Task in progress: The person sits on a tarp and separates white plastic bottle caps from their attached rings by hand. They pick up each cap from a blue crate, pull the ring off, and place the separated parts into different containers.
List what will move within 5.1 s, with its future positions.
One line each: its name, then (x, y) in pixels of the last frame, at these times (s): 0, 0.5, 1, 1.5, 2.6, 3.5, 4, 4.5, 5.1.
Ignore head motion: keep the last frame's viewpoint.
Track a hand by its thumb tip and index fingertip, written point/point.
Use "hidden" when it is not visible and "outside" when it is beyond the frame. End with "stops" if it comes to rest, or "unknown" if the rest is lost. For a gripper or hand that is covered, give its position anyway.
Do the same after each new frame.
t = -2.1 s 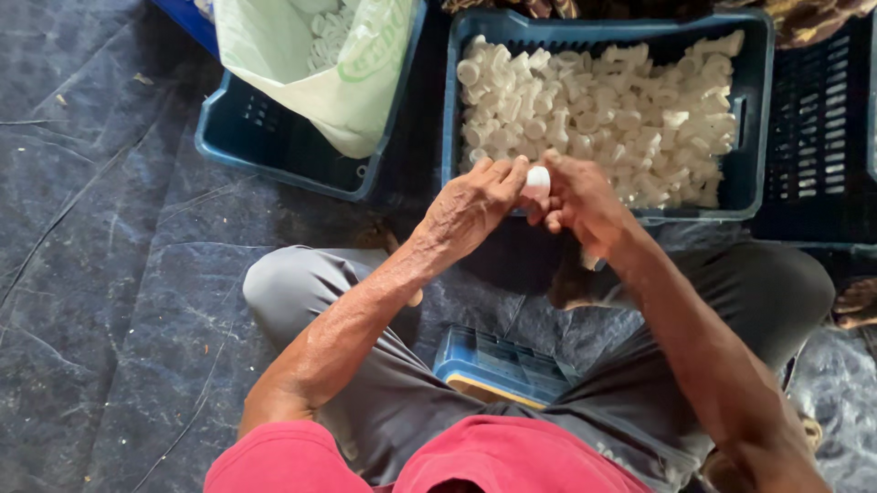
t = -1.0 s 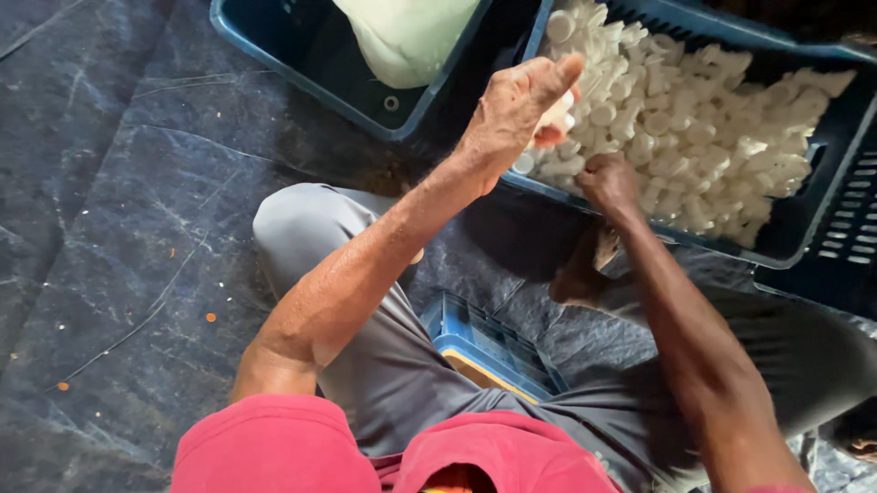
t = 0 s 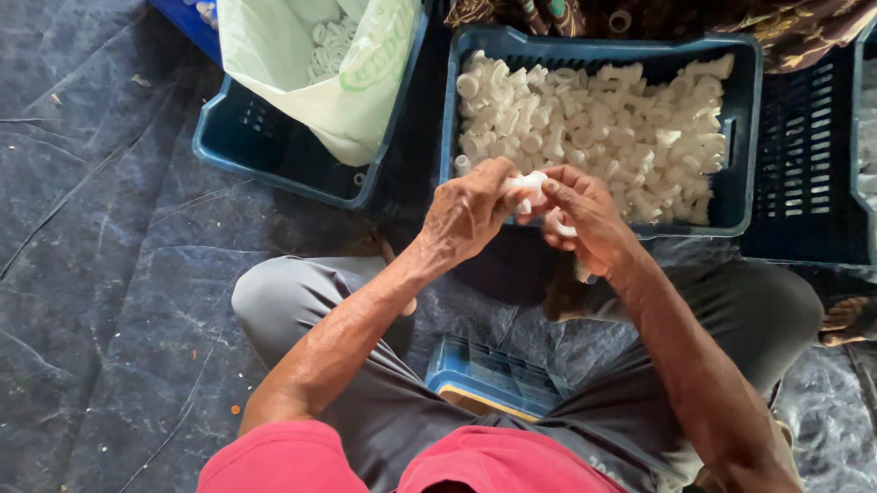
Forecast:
white plastic spout cap: (528, 188) (521, 188) (523, 197) (524, 192) (502, 209) (514, 215) (512, 217) (456, 193) hidden
bunch of white plastic rings: (562, 223) (566, 227) (554, 223) (562, 216) (538, 221) (540, 223) (531, 248) (576, 213) (863, 215)
left hand: (526, 190)/(509, 177) (517, 181)/(500, 177) (524, 193)/(504, 180) (510, 177)/(507, 182) (492, 180)/(486, 206) (502, 181)/(490, 195) (507, 190)/(490, 199) (445, 172)/(455, 197) (678, 166)/(684, 163)
right hand: (549, 181)/(533, 183) (556, 177)/(536, 169) (541, 176)/(527, 193) (532, 205)/(527, 176) (509, 218)/(512, 194) (507, 233)/(521, 193) (520, 211)/(503, 219) (575, 198)/(563, 177) outside/(853, 184)

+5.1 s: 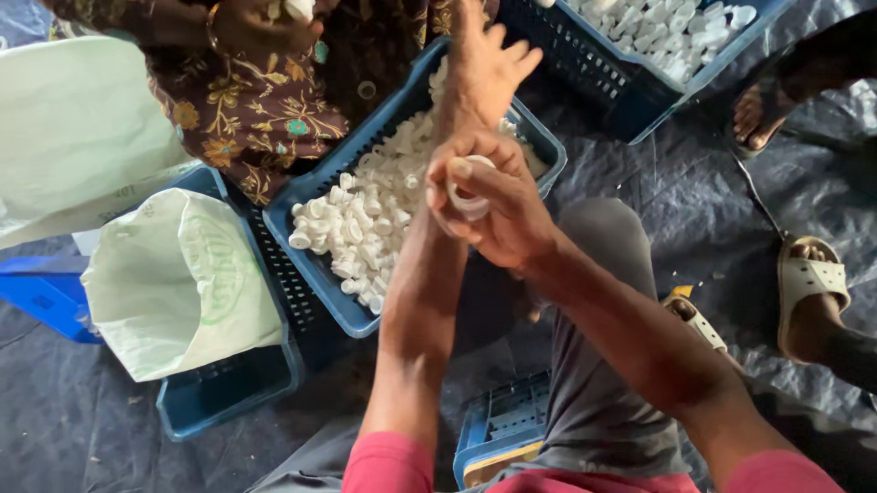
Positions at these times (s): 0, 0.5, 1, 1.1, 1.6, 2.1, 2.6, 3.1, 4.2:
bunch of white plastic rings: (470, 188) (475, 175) (447, 207) (435, 223) (407, 267) (384, 303) (409, 318) (415, 319) (408, 320)
white plastic spout cap: hidden hidden hidden hidden (363, 289) (359, 306) (357, 317) (364, 319) (370, 320)
left hand: (437, 180)/(439, 175) (368, 270)/(367, 266) (402, 257)/(391, 238) (402, 256)/(399, 249) (372, 309)/(346, 292) (325, 302)/(345, 301) (325, 316)/(336, 316) (333, 317)/(341, 320) (341, 320)/(346, 324)
right hand: (460, 165)/(444, 176) (463, 136)/(460, 155) (436, 159)/(444, 186) (407, 192)/(415, 188) (375, 289)/(379, 288) (369, 328)/(343, 279) (353, 306)/(351, 300) (363, 310)/(363, 305) (357, 298)/(363, 314)

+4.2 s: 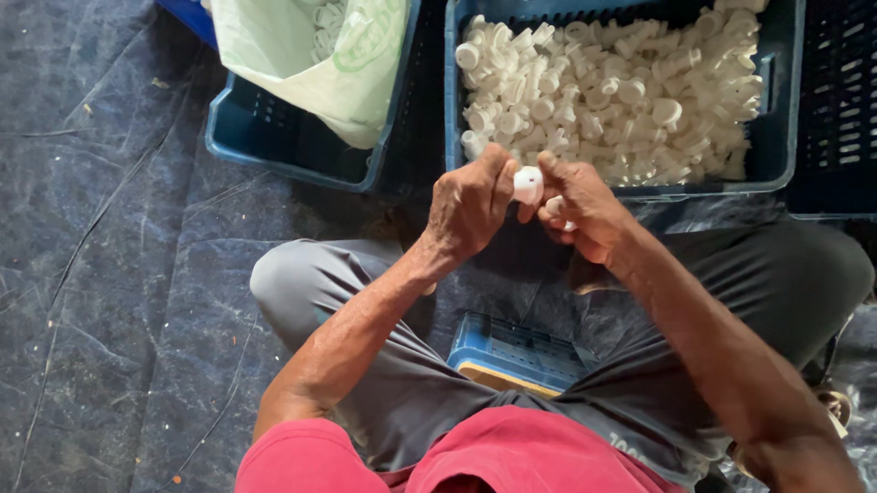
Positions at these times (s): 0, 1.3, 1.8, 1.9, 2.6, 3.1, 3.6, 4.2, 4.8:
bunch of white plastic rings: (560, 212) (846, 122) (795, 140) (785, 136) (573, 201) (559, 196) (559, 208) (547, 214) (549, 211)
white plastic spout cap: hidden hidden hidden hidden (519, 148) (511, 153) (506, 155) (512, 173) (518, 185)
left hand: (510, 163)/(501, 171) (730, 84)/(722, 78) (491, 176)/(507, 167) (498, 173)/(507, 167) (512, 163)/(503, 109) (506, 169)/(487, 122) (501, 158)/(503, 125) (500, 133)/(497, 157) (511, 152)/(492, 174)
right hand: (535, 155)/(515, 174) outside (838, 84)/(810, 112) (820, 82)/(801, 108) (554, 147)/(538, 174) (552, 145)/(529, 162) (535, 164)/(524, 163) (525, 190)/(522, 144) (524, 152)/(513, 178)

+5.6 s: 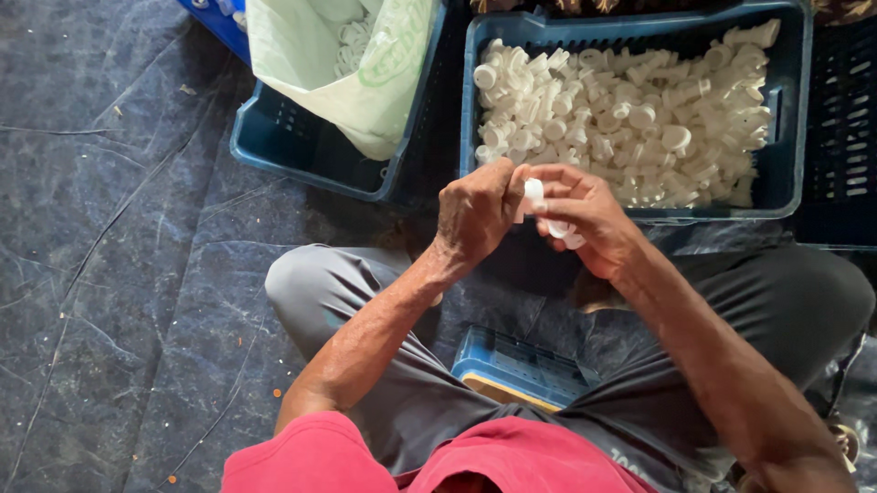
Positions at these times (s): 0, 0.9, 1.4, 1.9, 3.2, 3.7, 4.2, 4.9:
bunch of white plastic rings: (565, 231) (566, 228) (571, 193) (458, 56) hidden hidden hidden hidden
white plastic spout cap: (530, 199) (525, 189) (504, 181) (472, 151) hidden hidden hidden hidden
white plastic spout cap: hidden hidden hidden hidden hidden hidden (588, 137) (509, 143)
left hand: (526, 168)/(506, 187) (516, 172)/(524, 172) (482, 150)/(502, 186) (449, 148)/(467, 159) (435, 104)/(454, 102) (387, 103)/(416, 101) (520, 151)/(512, 129) (534, 153)/(530, 144)
right hand: (539, 203)/(529, 180) (537, 201)/(531, 176) (560, 190)/(555, 154) outside/(421, 22) (673, 125)/(656, 125) (505, 144)/(480, 122) (585, 148)/(579, 128) (629, 130)/(598, 144)

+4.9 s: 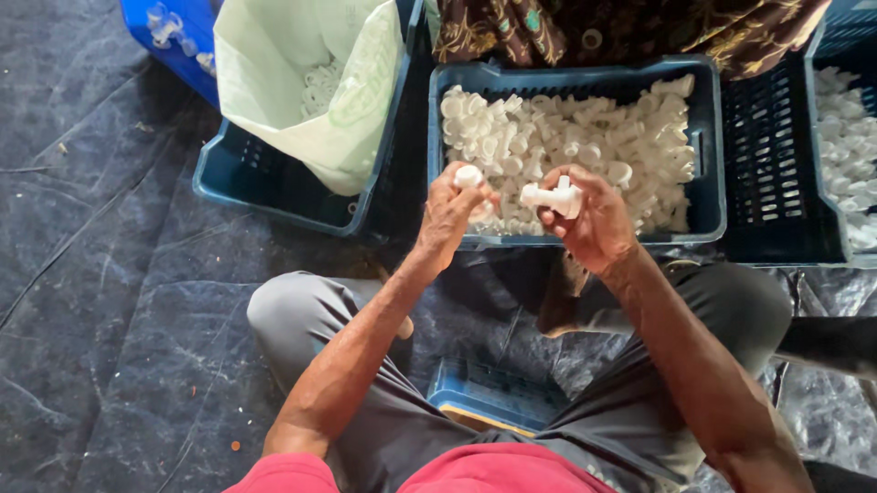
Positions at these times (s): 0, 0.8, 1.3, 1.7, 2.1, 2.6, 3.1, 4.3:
white plastic spout cap: (469, 179) (476, 199) (461, 197) (460, 203) (509, 233) (492, 226) (476, 220) (490, 235)
white plastic spout cap: (552, 197) (511, 190) (506, 199) (506, 200) (530, 184) (507, 207) (498, 210) (506, 217)
left hand: (492, 188)/(488, 180) (506, 202)/(502, 201) (491, 208)/(490, 206) (494, 210)/(494, 207) (503, 219)/(519, 176) (501, 219)/(505, 174) (496, 229)/(497, 203) (493, 229)/(493, 192)
right hand: (575, 167)/(549, 180) (523, 186)/(513, 189) (516, 212)/(507, 185) (514, 214)/(506, 186) (542, 180)/(530, 185) (508, 198)/(513, 213) (507, 220)/(502, 191) (518, 203)/(507, 209)

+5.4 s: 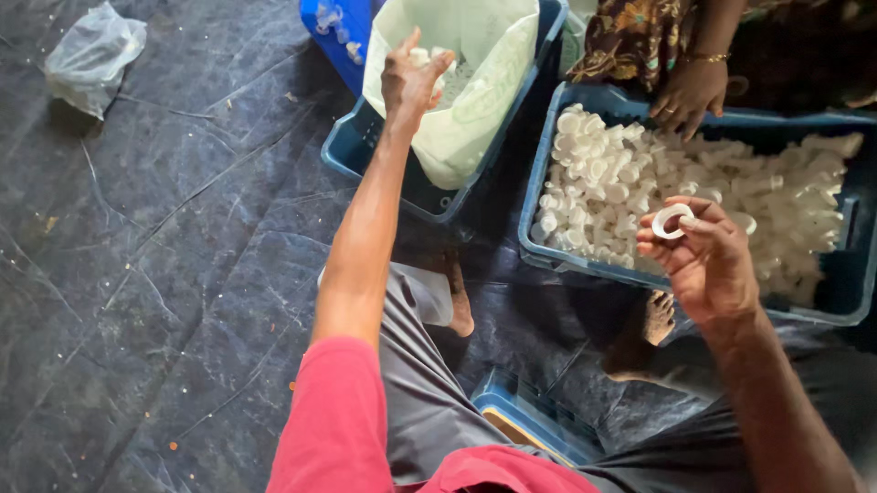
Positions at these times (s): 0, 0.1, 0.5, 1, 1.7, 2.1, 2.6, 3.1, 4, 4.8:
white plastic spout cap: (418, 59) (421, 84) (417, 100) (470, 163) hidden hidden (372, 125) (547, 188) (607, 253) (599, 261)
white plastic spout cap: (443, 62) hidden hidden hidden hidden hidden (630, 217) hidden hidden hidden
single white plastic ring: (673, 220) (682, 227) (679, 251) hidden hidden hidden hidden hidden (621, 292) (639, 302)
pale green plastic sack: (455, 85) (455, 85) (455, 85) (460, 69) (447, 113) (454, 123) (444, 83) stops
left hand: (450, 54)/(425, 37) (454, 69)/(447, 69) (446, 97)/(438, 88) (460, 167)/(463, 153) (455, 186)/(451, 169) (454, 189)/(452, 175) (401, 132)/(403, 115) (546, 190)/(553, 167) (623, 262)/(600, 242) (605, 234)/(588, 237)
right hand: (687, 216)/(675, 201) (698, 226)/(682, 208) (676, 245)/(665, 230) (561, 126)/(539, 131) (468, 116)/(467, 108) (474, 122)/(471, 115) (635, 228)/(636, 216) outside (615, 258)/(603, 241) (626, 262)/(616, 246)

